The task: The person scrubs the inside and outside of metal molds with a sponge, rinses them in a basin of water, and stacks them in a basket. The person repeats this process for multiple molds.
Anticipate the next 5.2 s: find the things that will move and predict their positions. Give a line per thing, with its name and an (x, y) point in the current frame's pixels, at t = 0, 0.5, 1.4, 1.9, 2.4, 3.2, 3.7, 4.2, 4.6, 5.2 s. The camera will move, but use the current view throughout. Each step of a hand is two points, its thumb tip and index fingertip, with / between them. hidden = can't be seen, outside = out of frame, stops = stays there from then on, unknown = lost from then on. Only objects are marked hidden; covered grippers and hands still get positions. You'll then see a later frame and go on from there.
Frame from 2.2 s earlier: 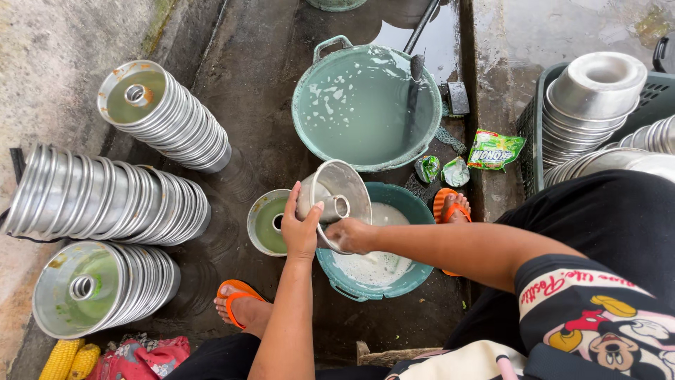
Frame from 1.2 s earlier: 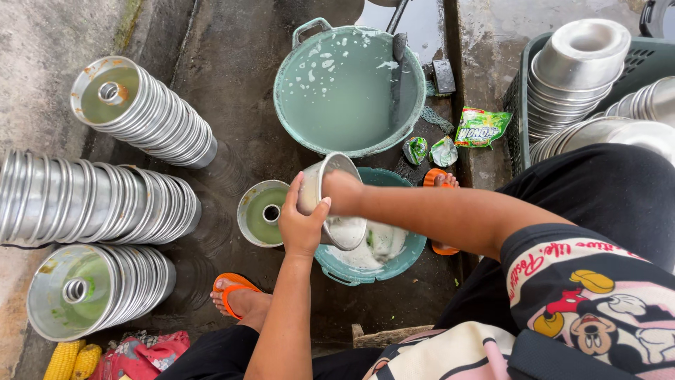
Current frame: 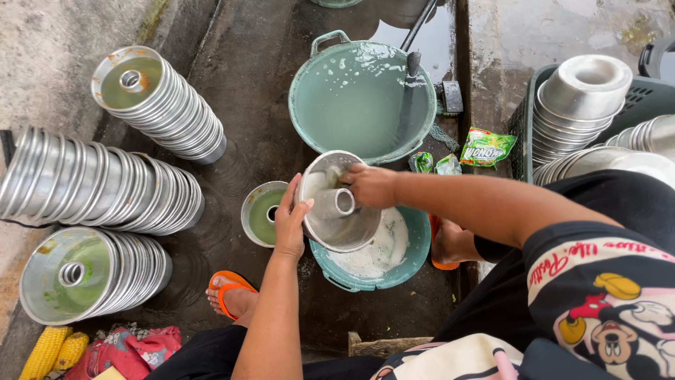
clean aluminum ring mold: (337, 201) (330, 195) (330, 206) (324, 214) (334, 206) (354, 121) (347, 129) (340, 131) (342, 139) (349, 138)
dark green scouring sponge: hidden hidden (384, 213) (324, 173) (320, 167) (380, 226) stops
left hand: (306, 200)/(299, 176) (313, 200)/(296, 174) (277, 198)/(296, 199) (291, 193)/(302, 198) (315, 188)/(320, 188) (368, 146)/(368, 141) (361, 150)/(355, 145) (339, 125)/(333, 117) (347, 138)/(352, 131) (336, 120)/(340, 108)
right hand: (364, 208)/(350, 210) (350, 227)/(342, 212) (365, 172)/(358, 183) (323, 175)/(324, 170) (324, 167)/(325, 162) (387, 150)/(387, 147) (374, 155)/(371, 150) (361, 151)/(360, 155) (367, 152)/(366, 156) (371, 145)/(373, 137)

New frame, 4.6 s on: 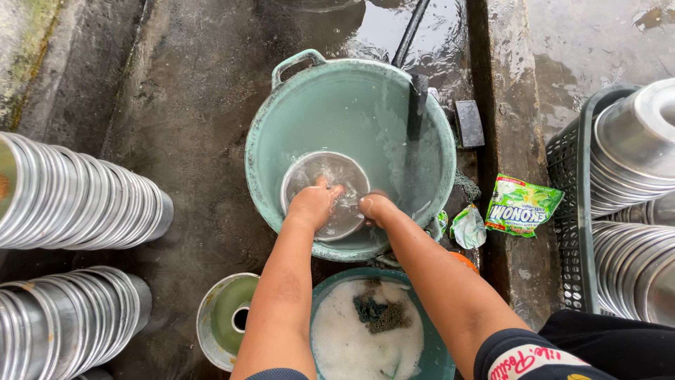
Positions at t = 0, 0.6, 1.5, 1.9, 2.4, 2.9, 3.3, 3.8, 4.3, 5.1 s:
clean aluminum ring mold: (326, 194) (334, 197) (335, 189) (292, 200) (274, 272) (274, 318) (286, 311) (271, 288) (271, 298) (269, 304)
left hand: (331, 202)/(337, 190) (314, 184)/(318, 166) (348, 190)/(298, 173) (314, 245)/(254, 203) (199, 283)/(240, 247) (210, 314)/(238, 283) (201, 320)/(246, 281) (246, 320)/(227, 283) (228, 308)/(260, 278) (223, 330)/(222, 283)
right hand: (359, 204)/(358, 206) (364, 198)/(365, 185) (344, 202)/(347, 179) (315, 210)/(313, 189) (301, 302)/(281, 221) (307, 338)/(277, 315) (324, 326)/(271, 299) (324, 296)/(307, 271) (293, 322)/(289, 314) (285, 318)/(284, 306)

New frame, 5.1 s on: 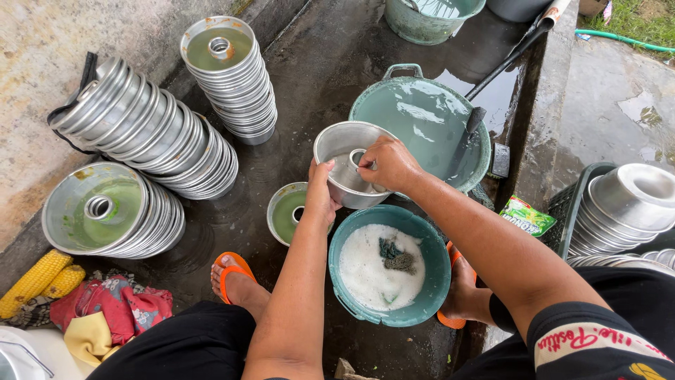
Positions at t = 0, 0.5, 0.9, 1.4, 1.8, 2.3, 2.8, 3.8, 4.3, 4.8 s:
clean aluminum ring mold: (355, 165) (354, 164) (356, 164) (330, 167) (358, 148) (402, 145) (318, 144) (443, 119) (433, 132) (536, 126)
stack of dirty ring molds: (112, 210) (112, 210) (112, 210) (112, 210) (112, 210) (112, 210) (112, 210) (135, 226) (210, 224) (657, 179)
left hand: (328, 163)/(324, 151) (325, 162)/(319, 150) (328, 165)/(321, 149) (301, 183)/(297, 171) (305, 209)/(300, 203) (297, 231)/(278, 212) (316, 209)/(311, 206) (165, 232)/(155, 236) (225, 239)/(216, 240) (447, 164)/(453, 138)
right hand: (364, 173)/(365, 169) (363, 171)/(363, 168) (354, 175)/(363, 170) (360, 183)/(362, 163) (390, 166)/(399, 130) (399, 173)/(397, 169) (332, 167)/(333, 160) (468, 147)/(487, 110) (472, 127)/(439, 107) (597, 140)/(576, 104)

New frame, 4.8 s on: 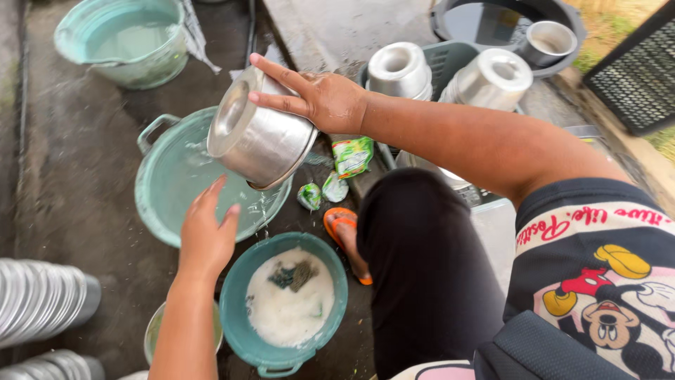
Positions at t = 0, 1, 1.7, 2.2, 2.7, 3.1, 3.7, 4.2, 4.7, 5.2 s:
clean aluminum ring mold: (260, 129) (543, 30) (525, 53) (512, 67) (531, 88) hidden hidden hidden hidden hidden
dirty aluminum ring mold: (182, 332) (182, 332) (182, 332) (182, 332) (182, 332) (182, 332) (188, 330) (203, 303) (120, 255) (75, 256)
stack of dirty ring molds: (58, 369) (58, 369) (58, 369) (58, 369) (58, 369) (58, 369) outside outside outside (139, 301)
left hand: (232, 213)/(217, 187) (275, 218)/(268, 206) (261, 256)/(252, 240) (251, 296)/(241, 285) (231, 312)/(220, 301) outside/(105, 379) outside outside outside (163, 317)/(141, 330)
right hand: (311, 103)/(255, 100) (591, 40)/outside (547, 67)/(552, 41) (499, 79)/(495, 64) (463, 165)/(470, 116) (371, 135)/(355, 101) (180, 328)/(171, 289) (216, 282)/(210, 283) (136, 218)/(138, 221) (74, 212)/(38, 210)

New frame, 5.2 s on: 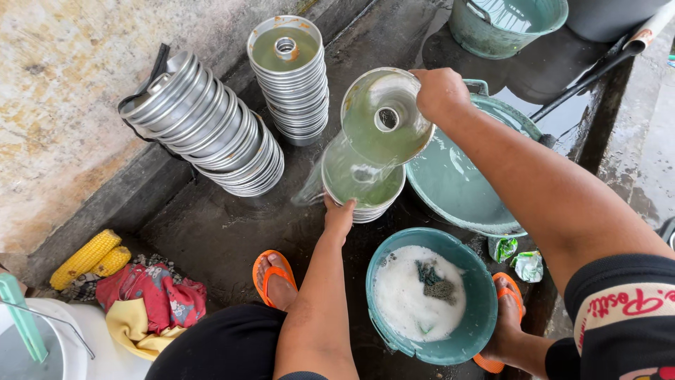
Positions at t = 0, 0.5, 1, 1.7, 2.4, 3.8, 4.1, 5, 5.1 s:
dirty aluminum ring mold: (387, 117) (378, 108) (363, 161) (373, 161) stops
stack of dirty ring molds: (363, 177) (361, 178) (357, 197) stops
stack of ring molds with black strap: (177, 102) (177, 102) (179, 97) (197, 104) (207, 110) (203, 209) (203, 203) (242, 150) (253, 145)
stack of dirty ring molds: (244, 157) (244, 157) (244, 157) (244, 157) (244, 157) (244, 157) (249, 141) (295, 217) (300, 221)
left hand: (353, 201)/(327, 191) (349, 196)/(322, 191) (179, 125)/(143, 127) (123, 89)/(155, 116) (152, 120)/(172, 126) (176, 223)/(179, 221) (177, 217)/(193, 217) (219, 162)/(221, 169) (239, 159)/(239, 171)
right hand: (425, 93)/(408, 71) (423, 115)/(389, 97) (394, 142)/(403, 115) (224, 72)/(240, 90) (241, 87)/(248, 93) (251, 187)/(261, 175) (259, 171)/(262, 167) (318, 256)/(321, 256) (328, 259)/(330, 259)

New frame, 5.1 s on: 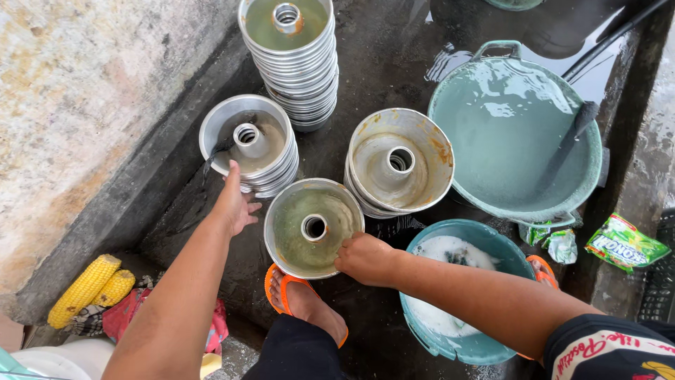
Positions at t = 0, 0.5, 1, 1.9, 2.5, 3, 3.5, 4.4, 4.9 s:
small teal plastic basin: (466, 290) (466, 290) (466, 290) (445, 269) (473, 291) (485, 272) (483, 259) (451, 266) (454, 269)
crumpled green dish soap packet: hidden hidden (444, 286) (482, 278) (509, 252) (501, 222) (496, 212) (494, 245) (459, 267)
left hand: (236, 165)/(236, 175) (358, 170)/(331, 152) (433, 220)/(438, 195) (440, 325)/(439, 325) (472, 316)/(469, 311) (480, 250)/(472, 249) (484, 234)/(477, 235) (424, 319)/(430, 315) (476, 281)/(438, 260)
right hand: (350, 270)/(352, 269) (441, 292)/(427, 263) (448, 272)/(451, 267) (482, 274)/(478, 263) (517, 245)/(515, 232) (510, 216)/(506, 206) (505, 207)/(504, 192) (502, 234)/(495, 223) (466, 254)/(457, 251)

